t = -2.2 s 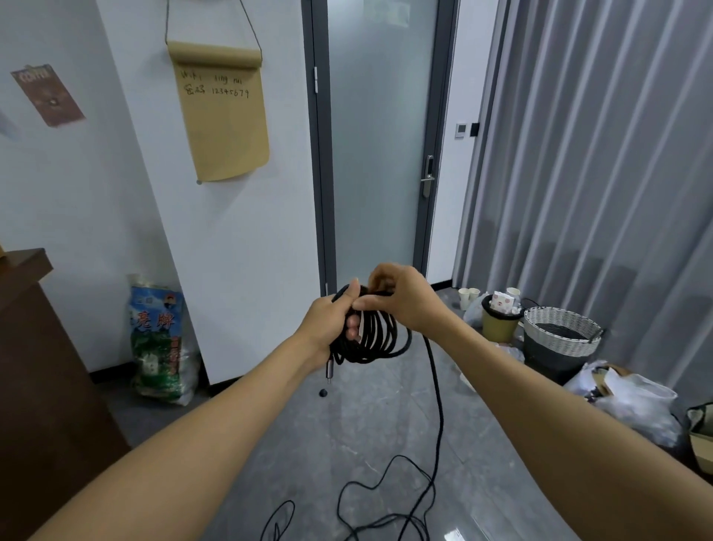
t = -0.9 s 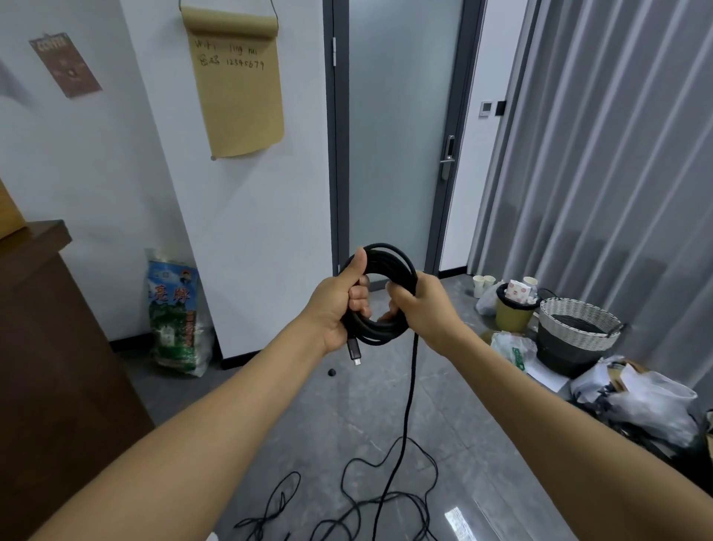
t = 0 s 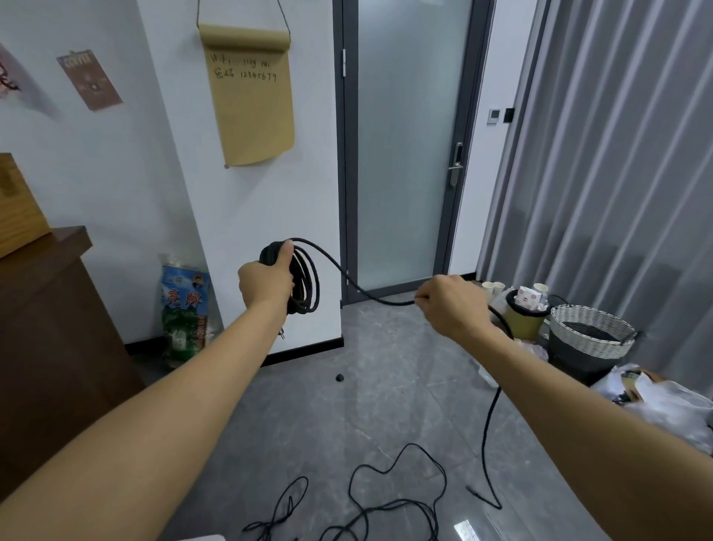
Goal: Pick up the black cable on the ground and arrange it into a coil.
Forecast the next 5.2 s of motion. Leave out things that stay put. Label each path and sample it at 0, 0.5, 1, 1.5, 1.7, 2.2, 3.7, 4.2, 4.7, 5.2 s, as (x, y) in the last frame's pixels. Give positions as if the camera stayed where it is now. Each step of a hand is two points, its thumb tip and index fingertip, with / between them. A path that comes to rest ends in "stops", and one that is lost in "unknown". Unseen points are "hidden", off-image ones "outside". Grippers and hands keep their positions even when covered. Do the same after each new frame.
thick black cable with silver plugs: (292, 277) (355, 310) (375, 318) (322, 310) (291, 308) (352, 311) (384, 294) (386, 290) (380, 284) (385, 282)
left hand: (288, 239)/(285, 270) (362, 266)/(346, 297) (373, 254)/(379, 288) (331, 272)/(315, 289) (296, 268)/(288, 292) (361, 270)/(352, 302) (390, 259)/(369, 271) (384, 248)/(356, 271) (387, 247)/(365, 270) (393, 243)/(370, 265)
right hand: (429, 294)/(429, 306) (352, 286)/(354, 292) (363, 278)/(382, 283) (435, 286)/(439, 296) (450, 295)/(450, 295) (353, 304)/(357, 311) (415, 270)/(411, 274) (410, 257)/(393, 272) (380, 258)/(379, 270) (395, 289)/(393, 277)

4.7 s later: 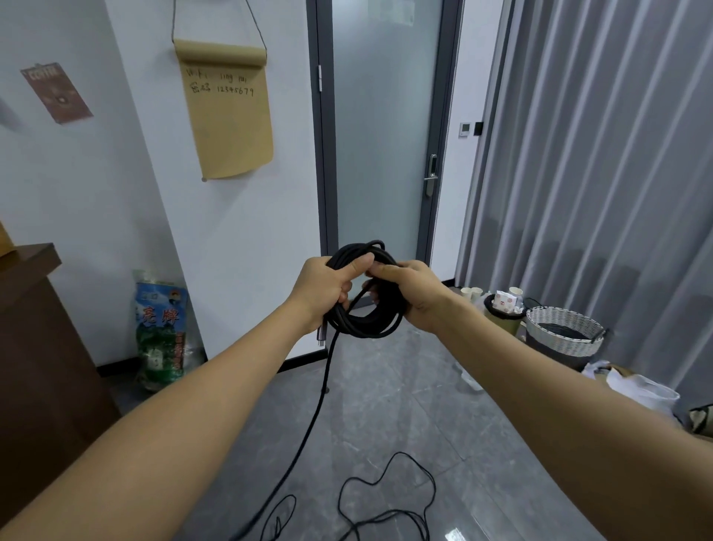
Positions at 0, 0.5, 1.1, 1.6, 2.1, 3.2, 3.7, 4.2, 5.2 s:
thick black cable with silver plugs: (365, 291) (371, 290) (335, 263) (328, 268) (329, 272) (354, 273) (357, 262) (365, 250) (333, 241)
left hand: (371, 256)/(351, 278) (376, 252)/(356, 274) (342, 235)/(319, 251) (328, 246)/(311, 254) (323, 251)/(307, 258) (347, 251)/(337, 265) (348, 240)/(341, 255) (356, 226)/(350, 247) (318, 215)/(312, 233)
right hand: (365, 267)/(364, 278) (380, 296)/(378, 284) (371, 245)/(369, 254) (381, 250)/(409, 263) (418, 250)/(415, 256) (401, 236)/(404, 237) (400, 262)/(380, 260) (378, 237)/(373, 241) (391, 274)/(379, 280)

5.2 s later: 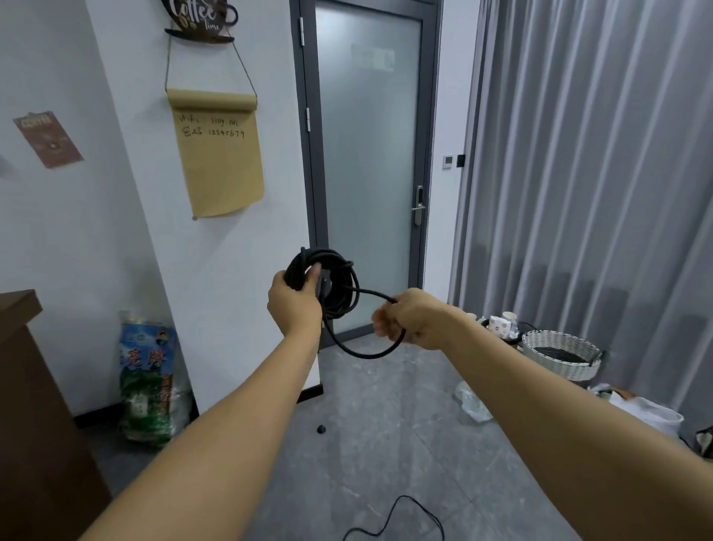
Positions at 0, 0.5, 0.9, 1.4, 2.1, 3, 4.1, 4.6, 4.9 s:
thick black cable with silver plugs: (326, 284) (318, 278) (321, 278) (342, 276) (376, 286) (390, 300) (404, 294) (376, 290) (376, 287)
left hand: (311, 258)/(305, 276) (302, 262)/(300, 280) (307, 268)/(312, 283) (331, 273)/(345, 291) (361, 267)/(370, 292) (382, 320)/(382, 322) (360, 280)/(373, 298) (332, 316)/(337, 315) (338, 307)/(350, 295)
right hand: (387, 316)/(375, 323) (386, 299)/(384, 315) (366, 287)/(355, 303) (357, 280)/(360, 292) (389, 284)/(388, 295) (408, 302)/(408, 314) (413, 300)/(413, 307) (392, 297)/(389, 303) (390, 288)/(389, 296)

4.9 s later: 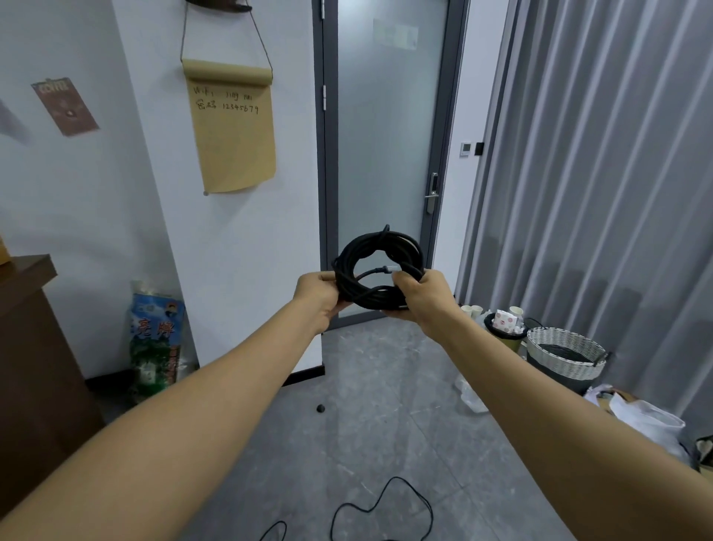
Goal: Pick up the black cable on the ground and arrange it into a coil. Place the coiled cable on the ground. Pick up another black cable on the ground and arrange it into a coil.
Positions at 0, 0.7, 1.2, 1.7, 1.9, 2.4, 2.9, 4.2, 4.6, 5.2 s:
thick black cable with silver plugs: (379, 270) (388, 281) (387, 293) (382, 320) (373, 321) (329, 404) outside outside outside outside
long black cable: (383, 513) (383, 513) (383, 513) (383, 513) (383, 513) (383, 513) (383, 513) (383, 513) (383, 513) outside
left hand: (340, 289)/(352, 277) (375, 252)/(380, 271) (383, 288)/(372, 292) (381, 304)/(359, 307) (368, 301)/(353, 311) (314, 387)/(302, 384) outside outside outside outside
right hand: (393, 273)/(391, 280) (399, 285)/(400, 296) (397, 297)/(398, 308) (390, 326)/(389, 330) (383, 315)/(380, 325) (344, 394)/(342, 399) outside outside outside outside

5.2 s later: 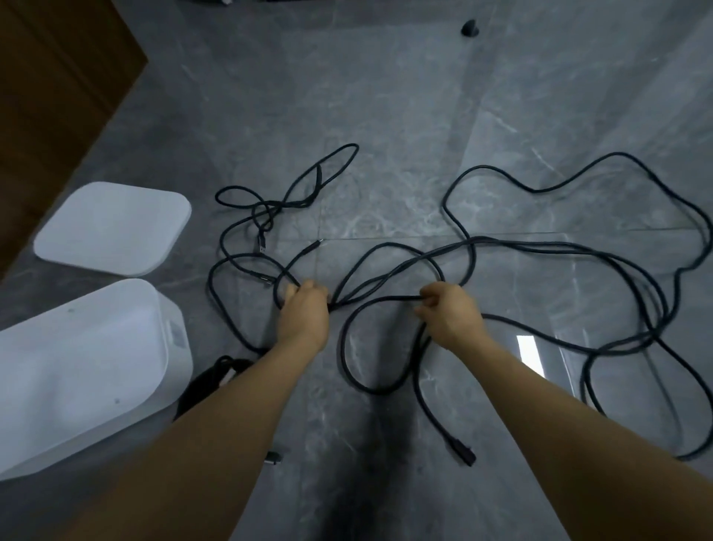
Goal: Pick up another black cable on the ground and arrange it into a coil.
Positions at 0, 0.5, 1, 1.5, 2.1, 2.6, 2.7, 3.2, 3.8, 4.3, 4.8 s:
short black cable: (278, 218) (333, 239) (323, 247) (357, 239) (368, 233) (384, 202) (385, 208) (402, 210) (442, 221) (427, 203) (386, 222)
long black cable: (529, 268) (692, 306) (596, 300) outside stops
left hand: (311, 299)/(323, 294) (496, 348)/(491, 328) (366, 298)/(348, 294) (359, 252)/(357, 245) (293, 162)/(310, 188) (372, 202)/(370, 218) (360, 213)/(365, 207) (286, 193)/(300, 192) (432, 222)/(439, 239) (330, 203)/(350, 222) (319, 166)/(338, 189)
right hand: (418, 303)/(422, 290) (542, 310)/(537, 298) (441, 305)/(442, 292) (397, 270)/(395, 252) (369, 268)/(372, 269) (395, 205)/(373, 240) (394, 212)/(378, 246) (485, 188)/(480, 196) (463, 207)/(467, 202) (518, 200)/(544, 190) (454, 199)/(442, 188)

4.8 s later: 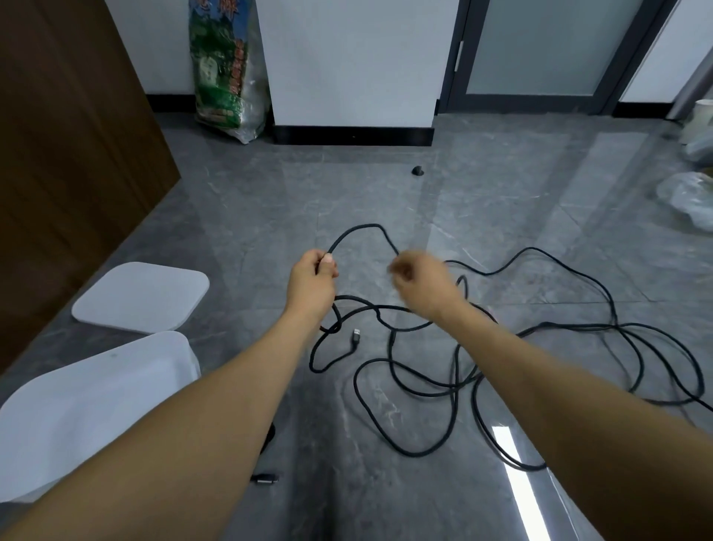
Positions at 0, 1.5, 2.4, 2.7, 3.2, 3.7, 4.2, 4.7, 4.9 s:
short black cable: (362, 290) (398, 291) (397, 293) (412, 266) (414, 268) (373, 282) (385, 288) (366, 272) (363, 276)
left hand: (325, 253)/(336, 264) (327, 257)/(333, 275) (363, 257)/(365, 267) (384, 263)/(375, 266) (337, 246)/(336, 273) (372, 259)/(382, 272) (364, 254)/(373, 278) (348, 253)/(354, 268) (340, 254)/(342, 267)
right hand: (399, 271)/(394, 266) (505, 245)/(499, 271) (448, 286)/(451, 295) (498, 244)/(490, 261) (564, 269)/(554, 272) (379, 297)/(383, 293) (405, 251)/(406, 273) (442, 231)/(422, 255) (439, 240)/(423, 265)

